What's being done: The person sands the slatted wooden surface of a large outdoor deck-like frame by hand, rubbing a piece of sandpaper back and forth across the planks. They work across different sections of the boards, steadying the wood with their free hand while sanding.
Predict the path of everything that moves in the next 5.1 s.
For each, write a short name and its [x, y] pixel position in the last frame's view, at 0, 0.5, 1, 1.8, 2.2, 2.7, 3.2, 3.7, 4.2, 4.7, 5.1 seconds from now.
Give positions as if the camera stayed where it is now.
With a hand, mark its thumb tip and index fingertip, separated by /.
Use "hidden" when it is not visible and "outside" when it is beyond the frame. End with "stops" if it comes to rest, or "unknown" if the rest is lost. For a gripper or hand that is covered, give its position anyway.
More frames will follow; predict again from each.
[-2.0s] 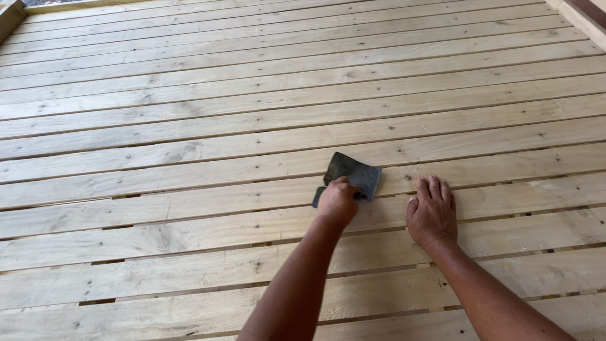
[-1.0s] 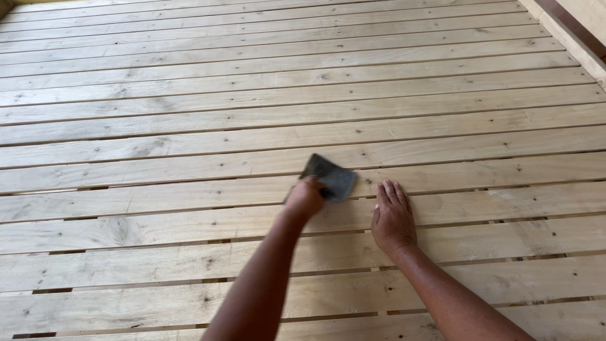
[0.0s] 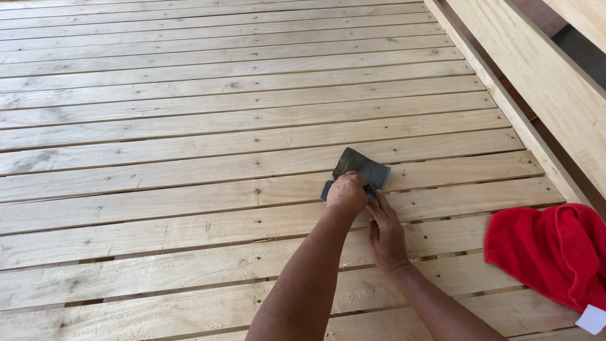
dark gray sandpaper sheet: [358, 174] [299, 182] [232, 188] [396, 171] [452, 162] [426, 167] [363, 173] [347, 174] [323, 177] [354, 174] [417, 167]
left hand: [361, 193]/[365, 186] [289, 199]/[299, 190] [227, 211]/[229, 196] [390, 186]/[398, 179] [454, 179]/[456, 173] [424, 184]/[426, 179] [368, 188]/[364, 179] [352, 192]/[353, 182] [328, 196]/[333, 190] [354, 194]/[361, 188] [413, 188]/[424, 182]
right hand: [374, 216]/[367, 199] [365, 213]/[362, 202] [350, 221]/[347, 208] [449, 189]/[441, 178] [493, 178]/[485, 168] [478, 179]/[475, 164] stops

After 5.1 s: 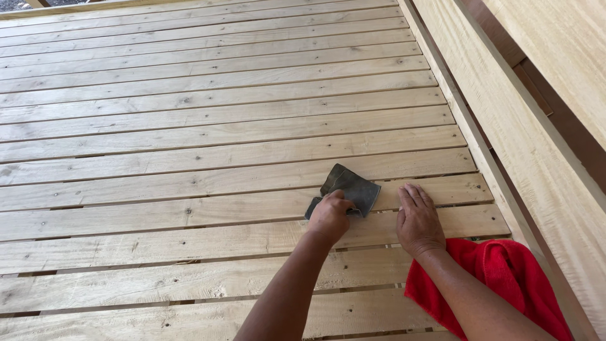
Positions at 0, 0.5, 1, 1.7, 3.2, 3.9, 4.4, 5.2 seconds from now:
dark gray sandpaper sheet: [347, 191] [346, 185] [310, 182] [300, 185] [309, 189] [232, 191] [246, 200] [198, 202]
left hand: [340, 214]/[352, 207] [351, 203]/[359, 197] [318, 198]/[323, 190] [306, 199]/[311, 196] [318, 209]/[324, 202] [245, 207]/[248, 205] [255, 215]/[261, 212] [210, 220]/[216, 214]

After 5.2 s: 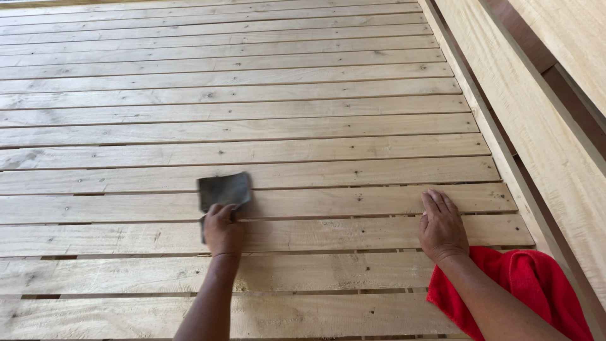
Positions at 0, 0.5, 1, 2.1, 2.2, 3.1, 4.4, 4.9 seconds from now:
dark gray sandpaper sheet: [223, 196] [247, 200] [234, 197] [282, 176] [222, 177] [261, 172] [290, 200] [247, 229]
left hand: [235, 214]/[241, 209] [244, 222]/[248, 214] [233, 218]/[238, 211] [284, 193]/[289, 184] [238, 190]/[242, 183] [279, 186]/[280, 176] [318, 212]/[314, 190] [273, 235]/[272, 215]

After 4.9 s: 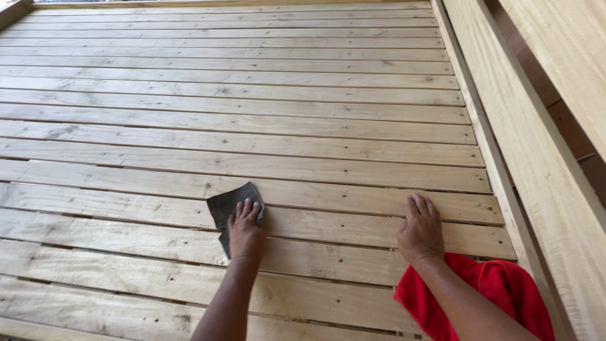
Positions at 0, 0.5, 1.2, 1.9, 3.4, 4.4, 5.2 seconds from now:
dark gray sandpaper sheet: [235, 210] [213, 213] [194, 213] [259, 223] [176, 208] [172, 206] [183, 187]
left hand: [258, 219]/[260, 201] [235, 224]/[236, 203] [215, 224]/[218, 204] [267, 242]/[277, 223] [191, 215]/[200, 196] [188, 221]/[194, 199] [199, 197]/[205, 178]
right hand: [408, 217]/[410, 197] [406, 216]/[407, 196] [314, 222]/[319, 198] [307, 220]/[314, 196] [304, 214]/[310, 193] [303, 211]/[309, 191] [290, 207]/[302, 188]

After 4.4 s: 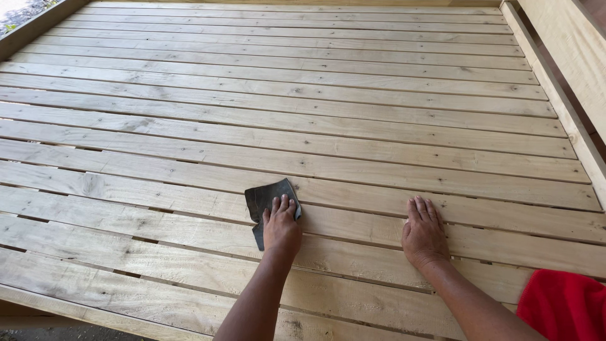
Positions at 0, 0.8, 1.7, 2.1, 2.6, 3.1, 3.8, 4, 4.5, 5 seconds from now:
dark gray sandpaper sheet: [272, 207] [277, 187] [222, 196] [322, 220] [303, 219] [276, 206] [234, 196] [170, 180] [173, 174] [182, 171]
left hand: [289, 223]/[292, 200] [295, 199]/[297, 179] [246, 205]/[248, 184] [331, 238]/[341, 219] [313, 237]/[320, 214] [291, 223]/[296, 199] [239, 216]/[251, 197] [179, 196]/[188, 177] [182, 189]/[188, 185] [180, 192]/[189, 191]
right hand: [409, 219]/[414, 198] [392, 214]/[403, 195] [390, 212]/[401, 192] [390, 213]/[401, 192] [387, 212]/[401, 191] [356, 214]/[367, 192] [294, 204]/[309, 186] [290, 203]/[305, 185] stops

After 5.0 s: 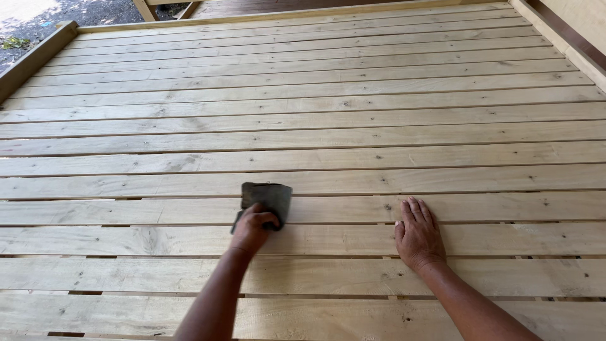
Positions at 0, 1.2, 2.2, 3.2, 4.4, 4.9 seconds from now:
dark gray sandpaper sheet: [264, 205] [268, 203] [264, 201] [331, 200] [260, 200] [369, 199]
left hand: [266, 228]/[277, 225] [277, 228]/[282, 225] [263, 224]/[272, 223] [333, 224]/[342, 224] [256, 221]/[268, 222] [369, 221]/[381, 220]

